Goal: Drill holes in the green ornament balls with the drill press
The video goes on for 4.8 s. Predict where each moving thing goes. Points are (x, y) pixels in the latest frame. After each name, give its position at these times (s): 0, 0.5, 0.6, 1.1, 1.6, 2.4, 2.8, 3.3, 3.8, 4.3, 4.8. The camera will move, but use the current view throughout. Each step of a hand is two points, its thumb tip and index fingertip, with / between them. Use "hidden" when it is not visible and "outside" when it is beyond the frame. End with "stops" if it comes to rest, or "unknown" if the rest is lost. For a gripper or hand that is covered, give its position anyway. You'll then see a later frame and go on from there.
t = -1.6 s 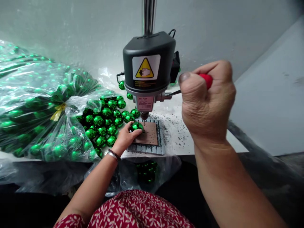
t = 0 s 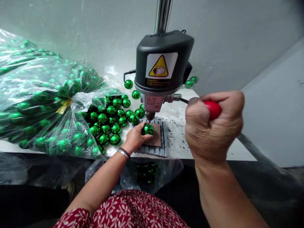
drill press lever with red grip: (212, 110) (204, 121) (201, 124) (224, 77) (223, 79) (223, 82) (222, 83) (224, 81) (224, 79) (221, 50) (224, 48)
green ornament ball: (148, 130) (148, 130) (148, 130) (145, 136) hidden hidden hidden hidden hidden hidden hidden
green ornament ball: (115, 139) (115, 139) (115, 139) (115, 139) (115, 139) (127, 132) (138, 127) (144, 128) stops
left hand: (152, 136)/(149, 125) (152, 137)/(148, 125) (152, 137)/(148, 125) (151, 143)/(146, 132) (112, 136)/(112, 133) (126, 131)/(126, 125) (143, 130)/(137, 121) (148, 133)/(143, 122) (149, 132)/(143, 121) (148, 131)/(143, 120) (148, 133)/(145, 124)
right hand: (195, 100)/(200, 104) (188, 112)/(193, 116) (186, 118)/(189, 120) (201, 70)/(202, 76) (206, 73)/(203, 72) (205, 72)/(202, 81) (206, 71)/(206, 81) (206, 70)/(211, 80) (206, 66)/(212, 77) (207, 40)/(217, 58) (206, 40)/(217, 58)

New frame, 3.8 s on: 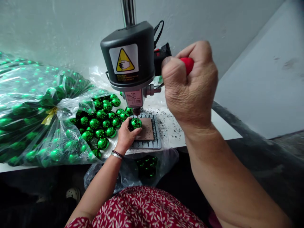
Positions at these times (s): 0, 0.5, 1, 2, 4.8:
drill press lever with red grip: (187, 65) (182, 37) (184, 36) (184, 38) (190, 54)
left hand: (140, 128)/(134, 118) (139, 127)/(133, 117) (140, 129)/(136, 121) (144, 129)/(139, 119) (111, 153)/(110, 139)
right hand: (168, 55)/(177, 65) (168, 30)/(179, 46) (167, 29)/(179, 46) (167, 32)/(178, 47) (171, 53)/(176, 58)

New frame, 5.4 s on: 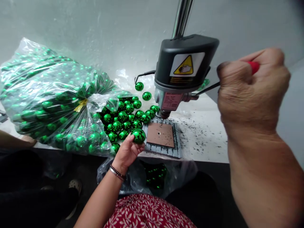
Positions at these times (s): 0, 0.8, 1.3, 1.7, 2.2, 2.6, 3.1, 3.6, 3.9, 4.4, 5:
drill press lever with red grip: (253, 67) (251, 69) (250, 68) (253, 68) (252, 57) (252, 56) (252, 59) (243, 94) (242, 100) (231, 114) (246, 82)
green ornament ball: (138, 136) (148, 132) (156, 127) (158, 126) (157, 127) (158, 126) (161, 130) stops
left hand: (135, 134)/(139, 133) (153, 133)/(149, 127) (162, 129)/(156, 124) (163, 129)/(157, 123) (162, 128)/(155, 122) (164, 129)/(157, 123) (166, 136)/(159, 123) (166, 136)/(159, 124) (166, 136)/(159, 124) (165, 137)/(158, 124) (165, 137)/(160, 128)
right hand: (233, 61)/(227, 74) (227, 64)/(234, 72) (224, 63)/(240, 69) (226, 63)/(242, 69) (228, 51)/(246, 61) (225, 52)/(246, 62) (226, 54)/(241, 64) (221, 87)/(230, 93) (224, 93)/(228, 98) (217, 105)/(219, 108) (224, 74)/(226, 82)

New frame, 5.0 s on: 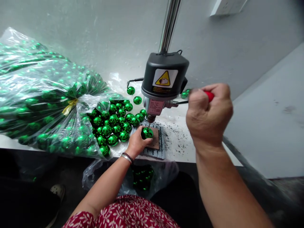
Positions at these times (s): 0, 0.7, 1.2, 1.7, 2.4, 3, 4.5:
drill press lever with red grip: (208, 96) (211, 89) (211, 90) (211, 89) (211, 88) (211, 88) (192, 111)
green ornament ball: (124, 136) (124, 136) (126, 134) (137, 135) (144, 131) (143, 130) (148, 133)
left hand: (151, 139)/(148, 130) (137, 158)/(137, 144) (127, 140)/(126, 129) (141, 138)/(136, 126) (148, 136)/(145, 127) (146, 132)/(142, 124) (151, 140)/(150, 131)
right hand: (194, 88)/(196, 95) (198, 82)/(196, 89) (196, 82)/(198, 90) (195, 83)/(201, 89) (193, 82)/(201, 88) (193, 81)/(203, 87) (196, 98)/(192, 114)

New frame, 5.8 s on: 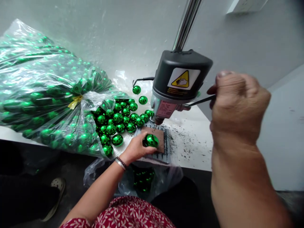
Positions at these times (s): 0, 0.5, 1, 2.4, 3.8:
drill press lever with red grip: (215, 97) hidden hidden (218, 99) (218, 102)
green ornament ball: (117, 140) (118, 138) (126, 133) (152, 133) (154, 134)
left hand: (156, 150)/(153, 137) (119, 142)/(119, 133) (129, 139)/(124, 128) (155, 139)/(152, 127) (156, 141)/(155, 128)

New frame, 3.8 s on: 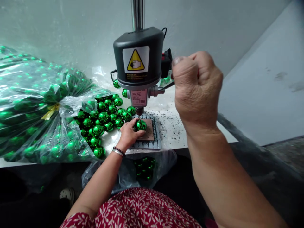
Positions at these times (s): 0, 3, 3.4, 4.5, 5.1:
drill press lever with red grip: (177, 81) hidden (176, 78) (196, 69) (197, 70)
green ornament ball: hidden (106, 145) (122, 134) (134, 125) (140, 127)
left hand: (144, 132)/(141, 120) (110, 150)/(105, 138) (118, 131)/(119, 126) (138, 128)/(133, 118) (143, 131)/(140, 120)

